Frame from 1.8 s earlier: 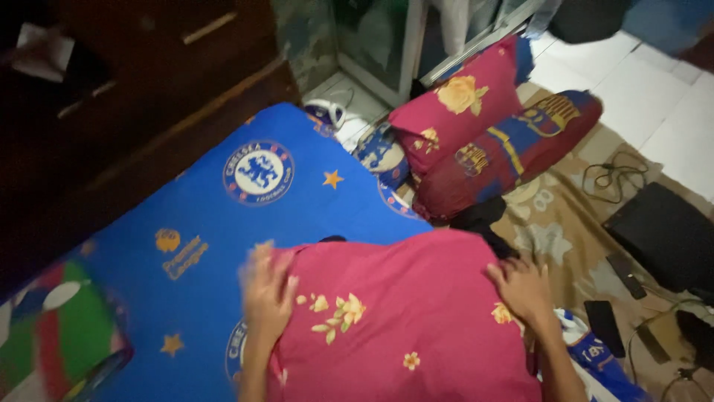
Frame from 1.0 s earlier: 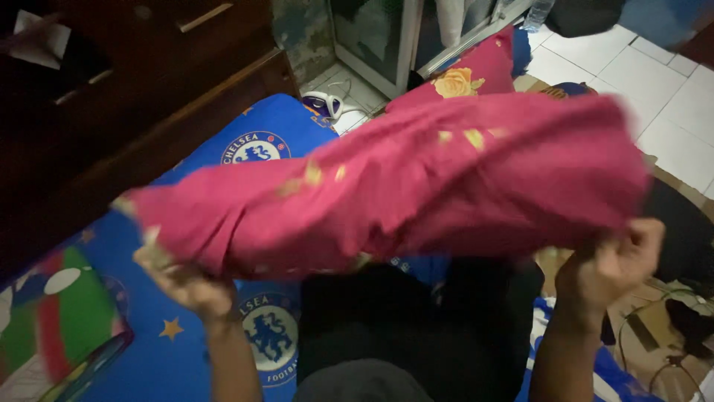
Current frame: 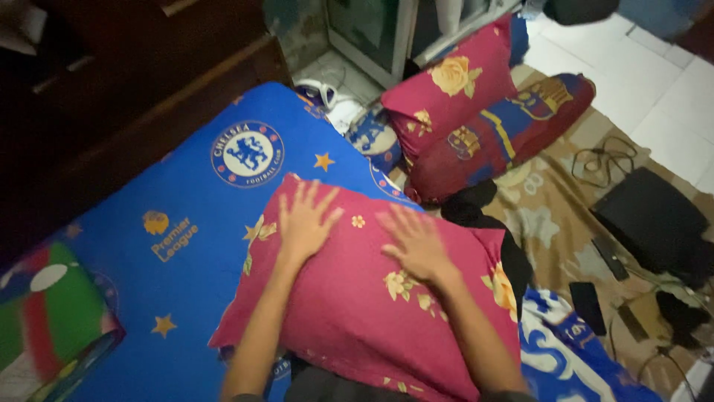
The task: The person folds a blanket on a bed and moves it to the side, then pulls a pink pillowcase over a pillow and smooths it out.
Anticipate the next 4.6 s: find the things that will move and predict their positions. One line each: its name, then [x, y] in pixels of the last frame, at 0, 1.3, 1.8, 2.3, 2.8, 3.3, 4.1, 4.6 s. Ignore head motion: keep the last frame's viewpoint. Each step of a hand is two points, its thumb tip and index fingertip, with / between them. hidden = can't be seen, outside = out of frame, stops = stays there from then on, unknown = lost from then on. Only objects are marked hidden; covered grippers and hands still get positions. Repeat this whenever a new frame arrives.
left hand: [341, 212]/[336, 186] [367, 249]/[370, 214] [315, 228]/[296, 203] [295, 203]/[286, 189] [353, 238]/[358, 210] [286, 234]/[267, 220] [344, 265]/[341, 232] [247, 255]/[252, 248]
right hand: [384, 248]/[387, 211] [362, 288]/[353, 248] [411, 252]/[408, 222] [439, 235]/[446, 213] [381, 276]/[373, 236] [387, 283]/[376, 242] [370, 308]/[355, 264] [437, 250]/[442, 223]

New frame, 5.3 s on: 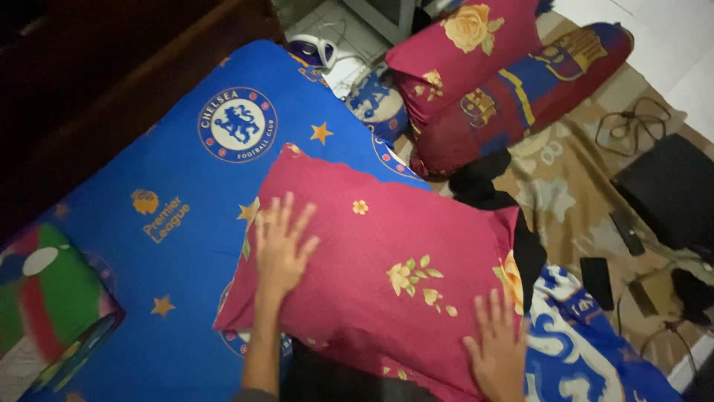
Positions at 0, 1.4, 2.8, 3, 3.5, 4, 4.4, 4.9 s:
left hand: [313, 237]/[307, 204] [356, 252]/[349, 217] [312, 227]/[291, 201] [354, 219]/[338, 185] [314, 265]/[288, 237] [247, 235]/[230, 221] [340, 187]/[343, 165] [323, 162]/[320, 163]
right hand: [458, 336]/[472, 298] [394, 306]/[412, 262] [422, 297]/[430, 255] [377, 312]/[377, 263] [422, 299]/[432, 259] [470, 257]/[488, 233] [343, 229]/[337, 190] [392, 224]/[396, 207]

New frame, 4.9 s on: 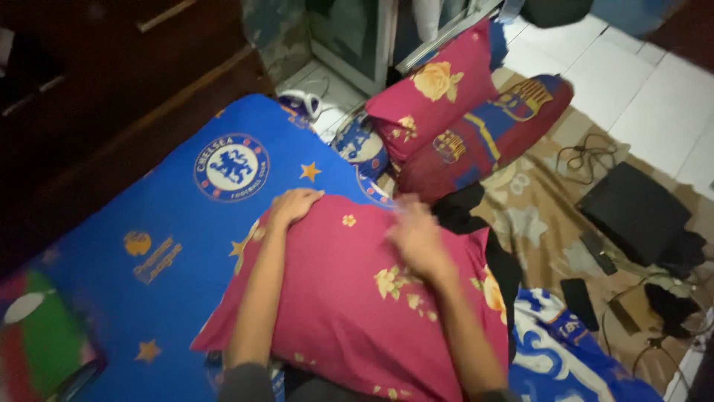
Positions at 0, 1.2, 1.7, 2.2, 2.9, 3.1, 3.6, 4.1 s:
left hand: [321, 194]/[318, 196] [323, 222]/[317, 202] stops
right hand: [385, 248]/[389, 233] [422, 230]/[432, 212] [378, 254]/[374, 225] [354, 282]/[345, 241] [391, 252]/[389, 235] [338, 300]/[322, 261] [430, 227]/[437, 207] [361, 273]/[352, 238]

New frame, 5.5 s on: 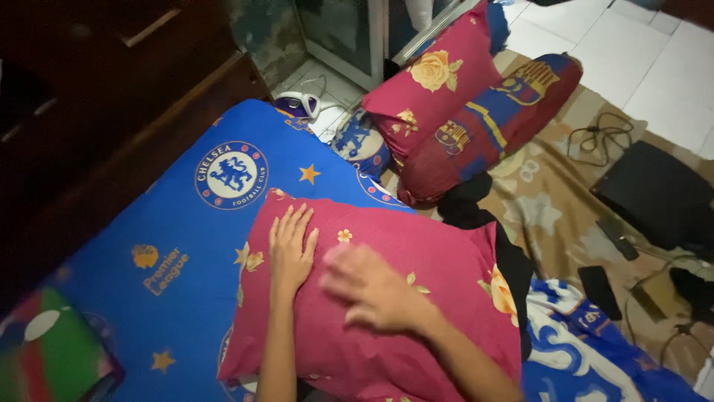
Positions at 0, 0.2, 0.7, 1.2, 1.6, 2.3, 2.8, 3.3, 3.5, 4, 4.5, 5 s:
right hand: [349, 311]/[331, 274] [357, 293]/[338, 260] [373, 273]/[367, 231] [399, 238]/[403, 212] [359, 288]/[346, 242] [396, 249]/[403, 211] [401, 240]/[402, 212] [338, 322]/[312, 285] [373, 259]/[366, 225] [346, 308]/[329, 269] [414, 226]/[424, 204] [335, 303]/[314, 270]

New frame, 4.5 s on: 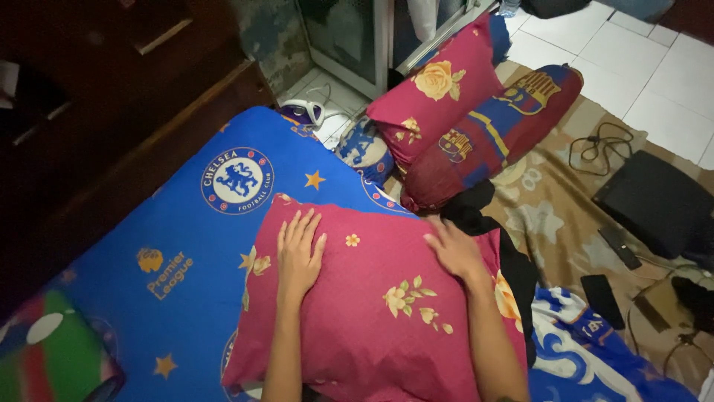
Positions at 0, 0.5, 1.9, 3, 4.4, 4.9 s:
left hand: [324, 235]/[317, 214] [321, 234]/[316, 213] [322, 236]/[317, 213] [323, 236]/[317, 214] [383, 270]/[380, 233] [315, 253]/[301, 224]
right hand: [426, 237]/[436, 216] [346, 311]/[328, 276] [373, 299]/[362, 258] [382, 271]/[378, 236] [408, 259]/[406, 228] [416, 261]/[414, 233]

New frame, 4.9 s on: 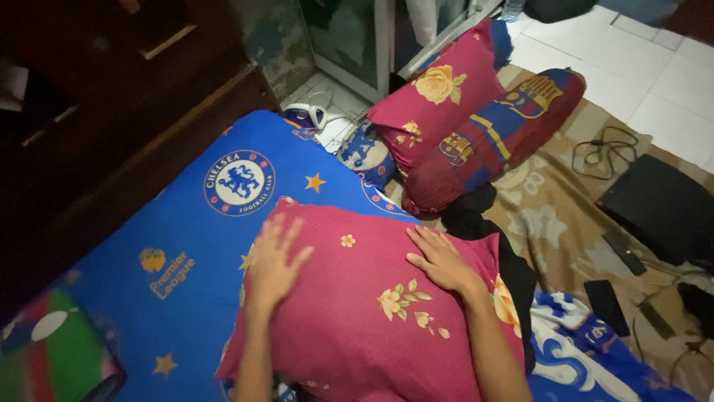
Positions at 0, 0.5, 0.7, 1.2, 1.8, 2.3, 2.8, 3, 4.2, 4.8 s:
left hand: [308, 249]/[295, 220] [298, 243]/[290, 215] [363, 258]/[365, 228] [285, 249]/[277, 225] [357, 252]/[362, 224] [254, 241]/[262, 226] [340, 226]/[337, 203] [332, 227]/[325, 204] [330, 233]/[327, 208] [241, 269]/[227, 257]

